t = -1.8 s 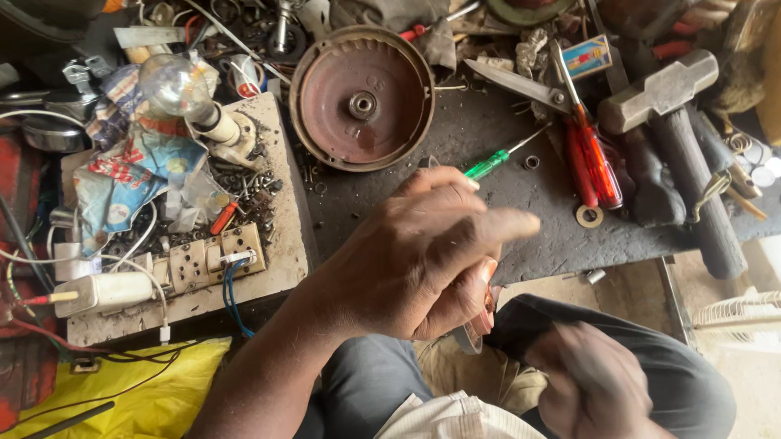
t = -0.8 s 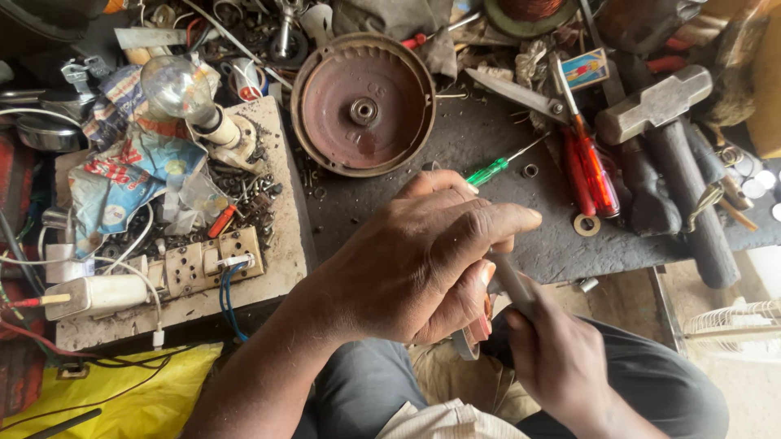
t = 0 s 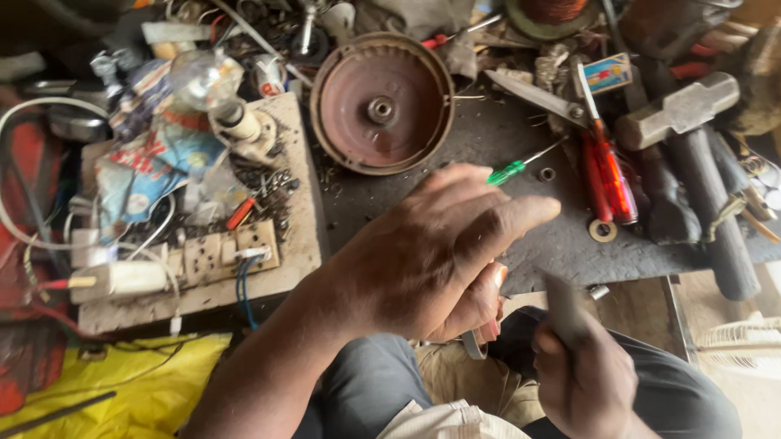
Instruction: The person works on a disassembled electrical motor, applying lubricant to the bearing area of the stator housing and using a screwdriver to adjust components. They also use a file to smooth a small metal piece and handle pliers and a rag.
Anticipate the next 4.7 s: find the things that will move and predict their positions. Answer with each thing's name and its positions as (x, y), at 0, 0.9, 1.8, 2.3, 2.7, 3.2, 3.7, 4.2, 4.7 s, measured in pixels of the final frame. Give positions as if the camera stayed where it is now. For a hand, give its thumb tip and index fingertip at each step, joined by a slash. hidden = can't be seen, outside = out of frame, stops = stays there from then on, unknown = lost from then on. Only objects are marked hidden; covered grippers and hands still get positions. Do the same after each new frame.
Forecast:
round motor stator with copper windings in its housing: (481, 324) (470, 279) (472, 277) (469, 277) (470, 279) (471, 279) stops
flat grey metal file: (564, 310) hidden (544, 292) (614, 395) (585, 379) (546, 298) (602, 407) (532, 286) (602, 359)
left hand: (498, 272)/(543, 195) (497, 279)/(507, 226) (492, 271)/(528, 211) (489, 277)/(543, 200) (492, 277)/(529, 221) (497, 279)/(551, 192) (494, 277)/(555, 192) (496, 272)/(562, 196) (496, 279)/(560, 197)
right hand: (547, 329)/(552, 301) (537, 321)/(538, 303) (530, 320)/(539, 296) (551, 355)/(558, 332) (538, 342)/(545, 325) (529, 326)/(537, 301) (541, 344)/(552, 308) (531, 319)/(544, 296) (560, 349)/(581, 313)

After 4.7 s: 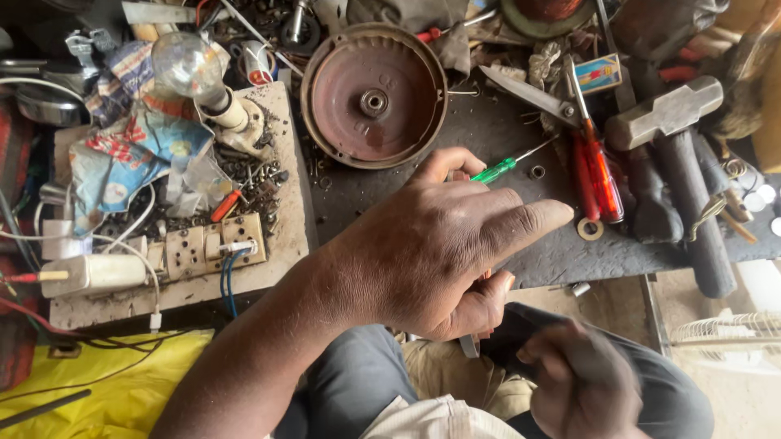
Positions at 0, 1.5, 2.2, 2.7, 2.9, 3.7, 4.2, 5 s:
round motor stator with copper windings in its housing: (480, 283) (488, 286) (491, 287) (488, 285) (488, 280) (492, 287) (487, 283) (474, 338)
flat grey metal file: (594, 363) (592, 411) (605, 405) (516, 293) (607, 404) (542, 337) (563, 338) (602, 395)
left hand: (497, 283)/(566, 203) (504, 283)/(569, 204) (507, 280)/(573, 198) (495, 285)/(574, 191) (495, 281)/(569, 188) (504, 285)/(584, 208) (503, 283)/(571, 202) (500, 279)/(572, 211)
right hand: (553, 353)/(575, 317) (537, 348)/(535, 329) (535, 355)/(540, 331) (525, 338)/(524, 319) (549, 363)/(547, 340) (518, 335)/(525, 304) (534, 337)/(540, 314) (552, 362)/(547, 344)

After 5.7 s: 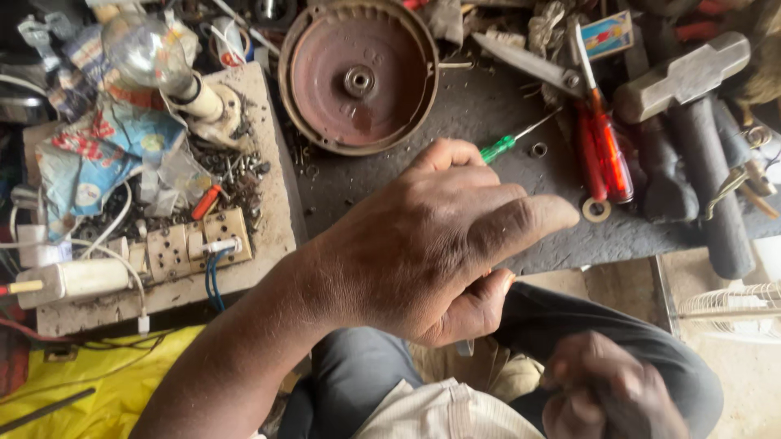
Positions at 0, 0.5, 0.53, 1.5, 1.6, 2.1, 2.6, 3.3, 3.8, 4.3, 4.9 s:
round motor stator with copper windings in its housing: (466, 345) (469, 352) (469, 352) (493, 283) (499, 284) (503, 282) (498, 282) (497, 286) (493, 284) (486, 287) (479, 285)
flat grey metal file: (617, 409) (532, 306) (535, 304) (615, 411) (542, 303) (562, 326) (586, 352) (542, 312) (571, 333) (571, 353) (602, 389)
left hand: (496, 283)/(572, 211) (500, 276)/(590, 201) (503, 275)/(595, 196) (516, 286)/(579, 226) (524, 289)/(582, 231) (522, 285)/(571, 239) (520, 282)/(569, 249) (520, 287)/(565, 242) (512, 287)/(570, 229) (509, 291)/(562, 236) (498, 291)/(558, 237)
right hand: (562, 359)/(571, 322) (532, 334)/(538, 301) (528, 330)/(533, 296) (560, 352)/(555, 329) (530, 311)/(537, 304) (536, 327)/(549, 295) (551, 346)/(552, 324) (517, 316)/(526, 287) (543, 338)/(542, 308) (531, 333)/(535, 323) (548, 363)/(545, 353)

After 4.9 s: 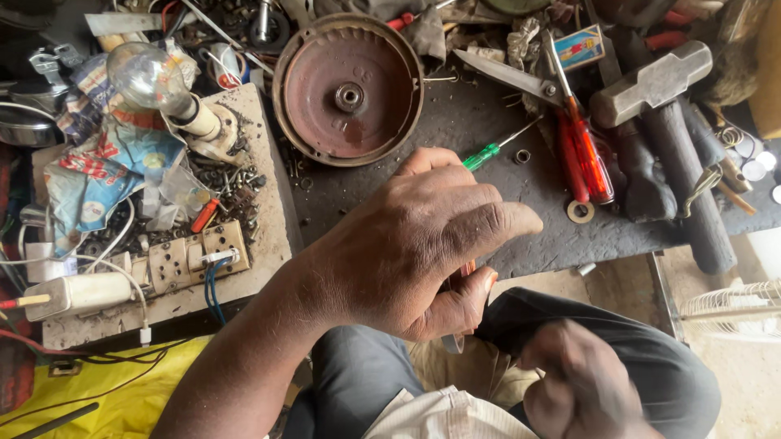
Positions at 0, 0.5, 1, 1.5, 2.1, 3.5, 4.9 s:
round motor stator with copper windings in its housing: (461, 276) (463, 278) (461, 275) (461, 280) (452, 335) (456, 275) (452, 270)
flat grey metal file: (592, 380) (505, 281) (583, 362) (524, 298) (600, 409) (604, 408) (564, 375)
right hand: (538, 357)/(537, 347) (509, 310)/(520, 287) (537, 351)/(551, 325) (514, 320)/(524, 288) (535, 354)/(525, 339) (535, 353)/(525, 330) (516, 337)/(510, 332)

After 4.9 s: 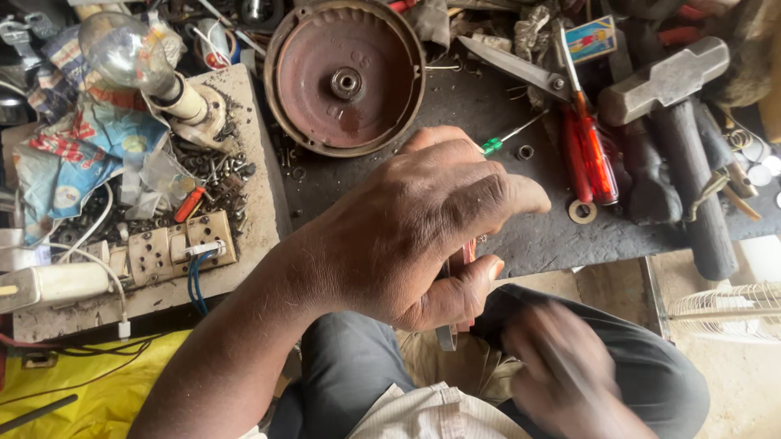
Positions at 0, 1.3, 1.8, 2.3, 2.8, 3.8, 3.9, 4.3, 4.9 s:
flat grey metal file: (564, 366) (595, 356) (536, 318) (561, 339) (607, 384) (597, 345) (604, 363) (510, 282) (596, 377)
left hand: (492, 267)/(539, 206) (488, 264)/(537, 224) (493, 261)/(543, 202) (492, 263)/(552, 201) (482, 263)/(542, 199) (498, 272)/(542, 203) (493, 269)/(544, 204) (490, 268)/(555, 196) (491, 265)/(553, 199)
right hand: (516, 326)/(510, 321) (547, 339)/(550, 322) (516, 334)/(523, 305) (531, 343)/(523, 333) (542, 356)/(544, 320) (548, 328)/(537, 320) (553, 338)/(545, 324) (511, 323)/(516, 299) (529, 325)/(528, 306)

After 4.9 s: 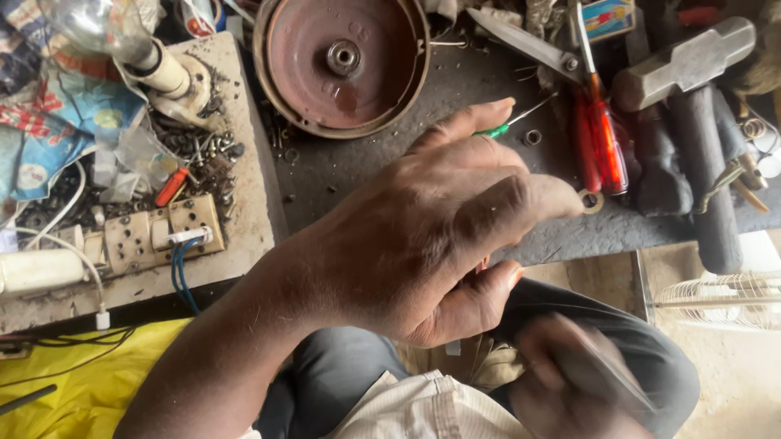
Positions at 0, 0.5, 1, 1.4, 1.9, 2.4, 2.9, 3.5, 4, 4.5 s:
round motor stator with copper windings in its housing: (473, 268) (458, 246) (430, 236) (406, 211) (406, 195) (409, 188) (402, 175) (406, 173) (406, 162) (407, 168)
flat grey metal file: (600, 376) (565, 247) (534, 194) (527, 194) (536, 201) (524, 197) stops
left hand: (505, 263)/(583, 194) (499, 258)/(564, 173) (486, 187)/(509, 177) (433, 104)/(471, 58) (363, 162)/(364, 107) (312, 208)/(331, 147) (349, 229)/(327, 169) (350, 231)/(328, 159) (354, 227)/(330, 165) (348, 226)/(328, 159)
right hand: (531, 321)/(532, 302) (545, 260)/(575, 217) (536, 220)/(558, 191) (536, 223)/(559, 194) (540, 223)/(570, 194) (455, 293)/(475, 257) (466, 273)/(493, 232) (460, 274)/(494, 233) (462, 266)/(498, 229) (457, 228)/(452, 186)

